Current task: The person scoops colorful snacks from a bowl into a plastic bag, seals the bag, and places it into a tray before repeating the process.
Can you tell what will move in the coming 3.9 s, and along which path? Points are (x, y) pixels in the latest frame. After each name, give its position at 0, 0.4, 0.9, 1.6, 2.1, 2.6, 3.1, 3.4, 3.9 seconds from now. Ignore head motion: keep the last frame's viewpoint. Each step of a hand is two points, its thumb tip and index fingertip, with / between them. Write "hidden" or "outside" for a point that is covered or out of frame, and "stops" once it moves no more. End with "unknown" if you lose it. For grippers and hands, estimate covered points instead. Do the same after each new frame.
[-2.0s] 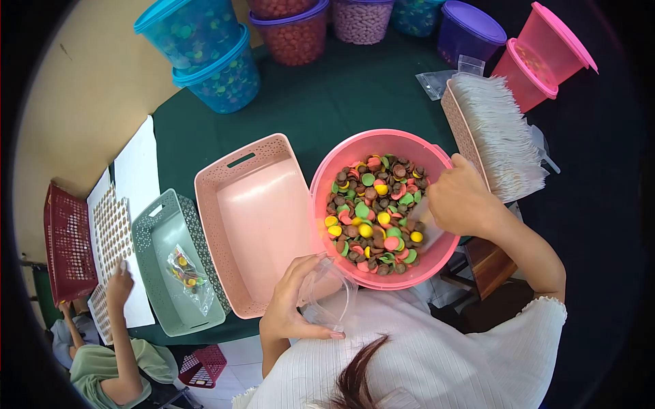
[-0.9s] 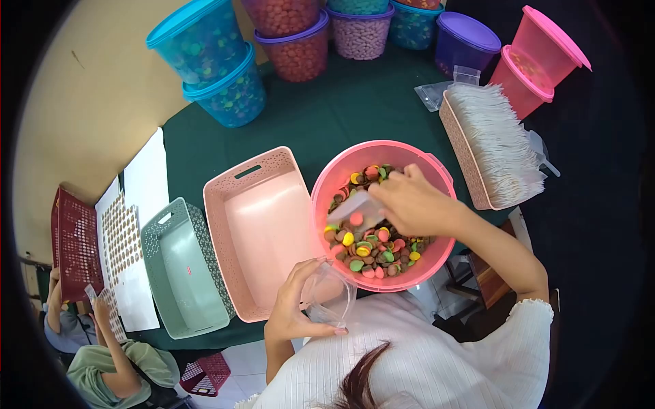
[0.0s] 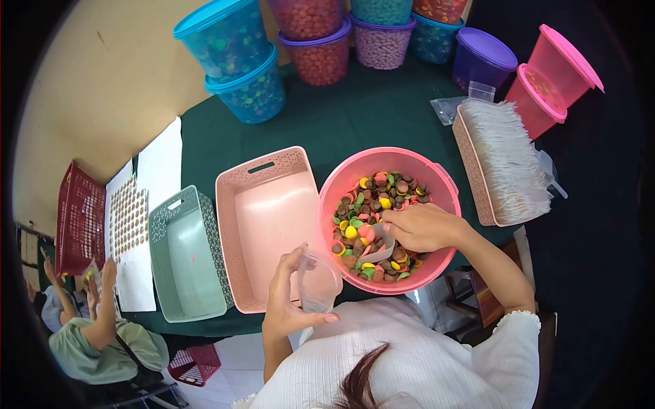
translucent plastic scoop: (377, 245) (376, 210) (349, 256) (348, 196) (363, 224) (391, 247) (418, 198) (409, 254) (412, 211)
clear zip bag for snacks: (318, 283) (319, 271) (336, 275) (347, 303) (358, 305) (359, 308) (359, 298) (384, 279) (370, 272)
left hand: (341, 320)/(303, 249) (349, 303)/(308, 238) (364, 297)/(325, 237) (380, 330)/(331, 273) (389, 330)/(341, 277) (391, 331)/(340, 275) (395, 317)/(338, 266) (414, 292)/(367, 243) (402, 292)/(347, 236)
right hand: (389, 227)/(396, 229) (400, 183)/(399, 186) (380, 243)/(384, 229) (371, 189)/(359, 182) (384, 210)/(371, 204) (404, 229)/(405, 225) (434, 168)/(442, 174) (419, 238)/(426, 226) (433, 177)/(438, 171)

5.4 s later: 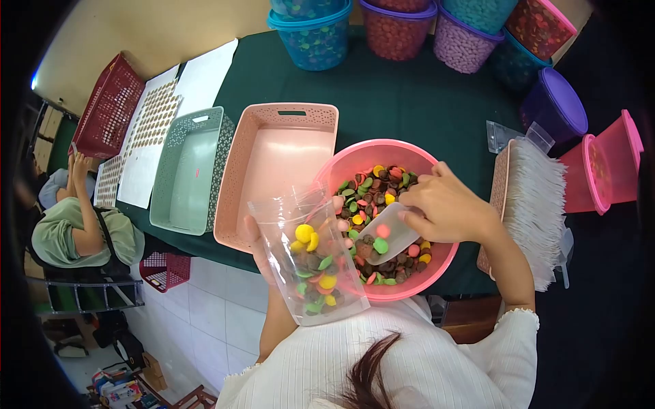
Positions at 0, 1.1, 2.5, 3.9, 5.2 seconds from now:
translucent plastic scoop: (389, 233) (395, 224) (420, 209) stops
clear zip bag for snacks: (309, 258) (350, 271) (371, 262) (365, 274) (366, 269)
left hand: (239, 217)/(312, 184) (282, 237)/(348, 219) (348, 228)/(353, 223) (344, 259)/(340, 253) (313, 255)/(321, 241)
right hand: (410, 218)/(413, 215) (413, 227)/(411, 207) (378, 233)/(369, 221) (369, 252)/(369, 244) (384, 242)/(382, 238)

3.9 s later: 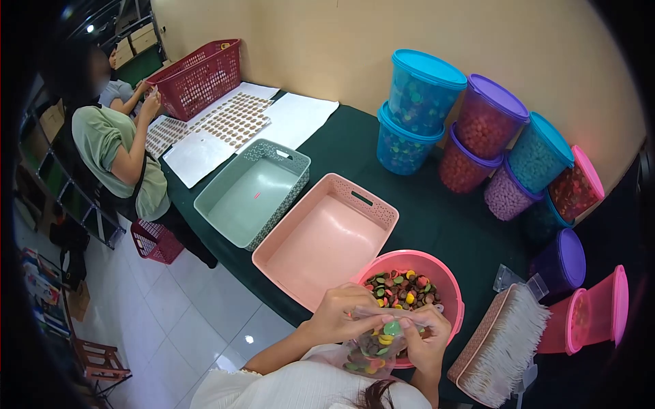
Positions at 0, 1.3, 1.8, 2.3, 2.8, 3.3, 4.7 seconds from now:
translucent plastic scoop: (438, 309) (438, 309) (438, 309) (395, 324) stops
clear zip bag for snacks: (379, 339) (380, 337) (370, 329) (229, 201) (256, 210) stops
left hand: (383, 320)/(383, 315) (362, 310)/(369, 303) (339, 304)/(347, 302) (208, 214)/(212, 212) (384, 297)/(390, 288) (398, 309)/(401, 306) (399, 320)/(408, 292)
right hand: (400, 322)/(403, 316) (411, 319)/(409, 316) (410, 322)/(407, 309) (399, 323)/(402, 306) (508, 332)/(510, 327) (515, 361)/(518, 360) (504, 302)/(519, 294)

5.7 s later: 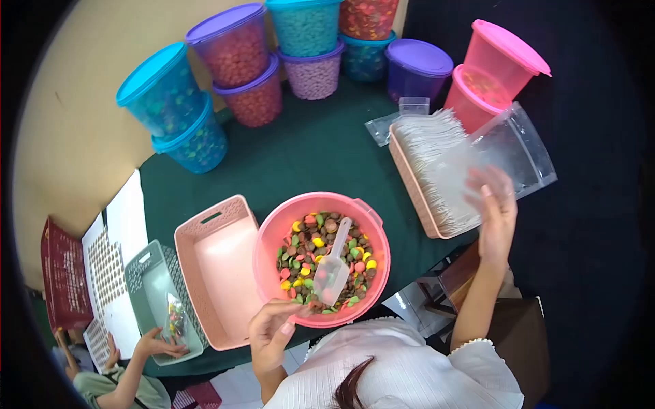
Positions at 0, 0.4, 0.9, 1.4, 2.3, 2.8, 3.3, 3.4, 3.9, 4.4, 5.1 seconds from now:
empty clear zip bag: (496, 164) (490, 155) (365, 186) (351, 195) stops
left hand: (291, 326)/(295, 306) (350, 329)/(349, 302) (384, 182)/(367, 180) (384, 196)/(367, 197) (426, 225)/(422, 213) (461, 183)/(452, 170) (463, 192)/(453, 184) (463, 199)/(453, 189) (465, 210)/(454, 192) (464, 220)/(452, 197) (465, 225)/(452, 200)
right hand: (485, 186)/(485, 165) (499, 160)/(501, 146) (477, 141)/(475, 136) (464, 175)/(461, 173) (457, 172)/(446, 153) (458, 166)/(449, 153) (447, 148)/(444, 139) (444, 147)/(442, 137) (449, 150)/(450, 140) (463, 180)/(462, 170) (450, 155)/(451, 149)

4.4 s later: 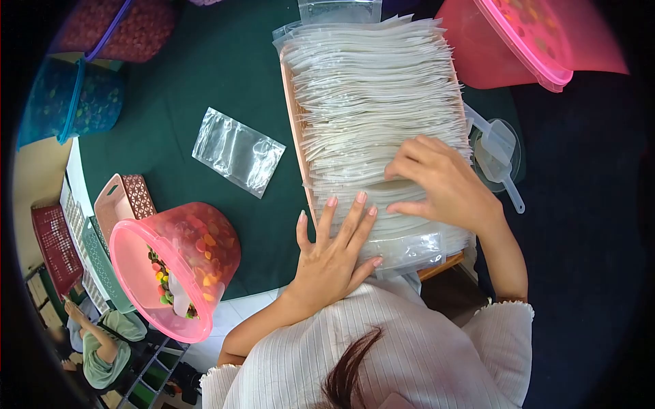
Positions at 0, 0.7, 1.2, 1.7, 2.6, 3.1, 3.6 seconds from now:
left hand: (377, 260)/(370, 213) (374, 267)/(366, 220) (373, 273)/(365, 225) (371, 275)/(362, 228) (287, 157)/(285, 145) (289, 139)/(284, 120) (297, 126)/(292, 113)
right hand: (396, 200)/(402, 179) (396, 127)/(401, 118) (391, 144)/(398, 126) (391, 138)/(399, 122) (361, 147)/(354, 137) (313, 115)/(306, 108) (346, 134)/(336, 117)

